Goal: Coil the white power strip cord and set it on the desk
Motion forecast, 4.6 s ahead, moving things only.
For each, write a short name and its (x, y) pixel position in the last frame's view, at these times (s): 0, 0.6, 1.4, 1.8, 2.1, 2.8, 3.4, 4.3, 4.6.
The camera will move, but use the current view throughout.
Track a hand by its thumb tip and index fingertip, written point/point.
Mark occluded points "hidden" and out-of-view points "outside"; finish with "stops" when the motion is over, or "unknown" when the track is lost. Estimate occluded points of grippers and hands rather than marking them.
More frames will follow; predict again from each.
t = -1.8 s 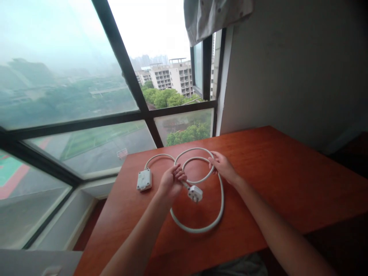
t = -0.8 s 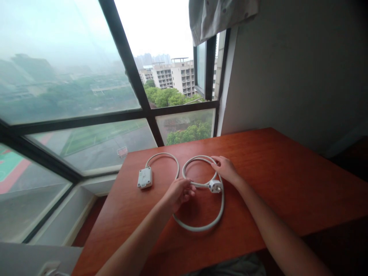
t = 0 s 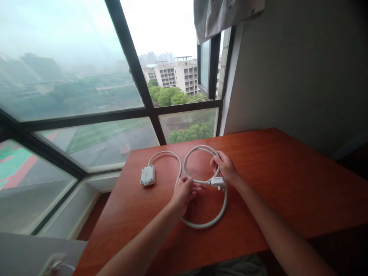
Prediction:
left hand: (194, 177)/(191, 180) (190, 158)/(190, 163) (174, 148)/(171, 154) (174, 145)/(174, 150) (175, 147)/(176, 152) (173, 148)/(175, 150) (177, 148)/(177, 152) (176, 151)/(177, 154) (174, 153)/(176, 155)
right hand: (213, 156)/(212, 157) (220, 151)/(219, 152) (219, 153)/(214, 152) (217, 153)/(213, 151) (218, 154)/(216, 149) (219, 153)/(214, 153) (216, 155)/(212, 154) stops

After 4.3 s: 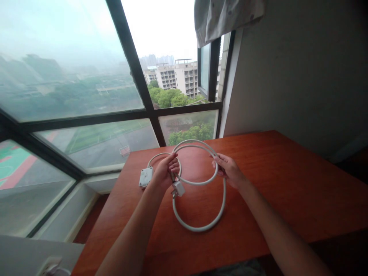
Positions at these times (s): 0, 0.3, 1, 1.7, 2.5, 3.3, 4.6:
white power strip with cord: (188, 182) (188, 182) (187, 174) (185, 167) (187, 177) stops
left hand: (175, 153)/(176, 156) (174, 155)/(175, 157) (169, 148)/(171, 151) (166, 149)/(172, 158) (187, 174)/(183, 167) (175, 156)/(179, 163) (178, 160)/(178, 166)
right hand: (215, 158)/(210, 158) (216, 156)/(211, 157) (221, 152)/(211, 152) (198, 174)/(201, 160) (208, 165)/(208, 160) (213, 163)/(207, 170) (211, 163)/(209, 163)

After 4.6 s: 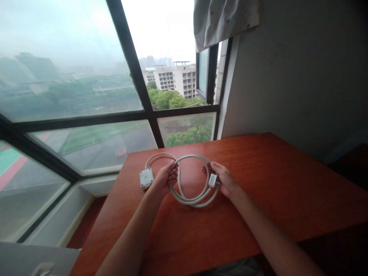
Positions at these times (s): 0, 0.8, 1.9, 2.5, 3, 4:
white power strip with cord: (187, 181) (187, 178) (187, 175) (185, 173) (184, 171) (186, 167)
left hand: (177, 161)/(177, 167) (171, 164)/(172, 167) (188, 171)/(187, 163) (210, 176)/(212, 177) (213, 170)/(213, 176) (176, 161)/(175, 167)
right hand: (210, 164)/(208, 164) (216, 161)/(208, 162) (207, 169)/(205, 162) (207, 170)/(205, 161) (210, 168)/(204, 158) (202, 168)/(201, 171)

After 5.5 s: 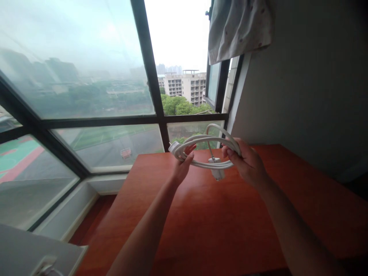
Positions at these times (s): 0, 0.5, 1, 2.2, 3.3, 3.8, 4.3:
white power strip with cord: (207, 153) (206, 160) (198, 171) (186, 182) (189, 186) stops
left hand: (195, 154)/(194, 142) (198, 155)/(198, 156) (189, 159)/(183, 165) (175, 181)/(174, 180) (176, 176)/(173, 178) stops
right hand: (228, 151)/(224, 152) (227, 147)/(224, 144) (211, 163)/(211, 157) (197, 203)/(199, 186) (202, 192)/(205, 171) (200, 193)/(203, 173) (191, 197)/(190, 181)

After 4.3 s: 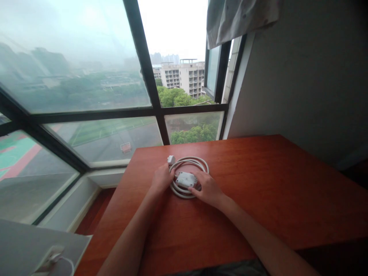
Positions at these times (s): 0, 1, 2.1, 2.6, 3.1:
white power strip with cord: (188, 178) (189, 180) (212, 169) (228, 160) (227, 161)
left hand: (174, 169)/(172, 169) (173, 168)/(172, 167) (198, 162)/(199, 156) (214, 155)/(212, 152) (207, 159)/(209, 152)
right hand: (191, 188)/(189, 173) (203, 192)/(195, 179) (221, 179)/(217, 167) (235, 171)/(232, 163) (246, 168)/(240, 154)

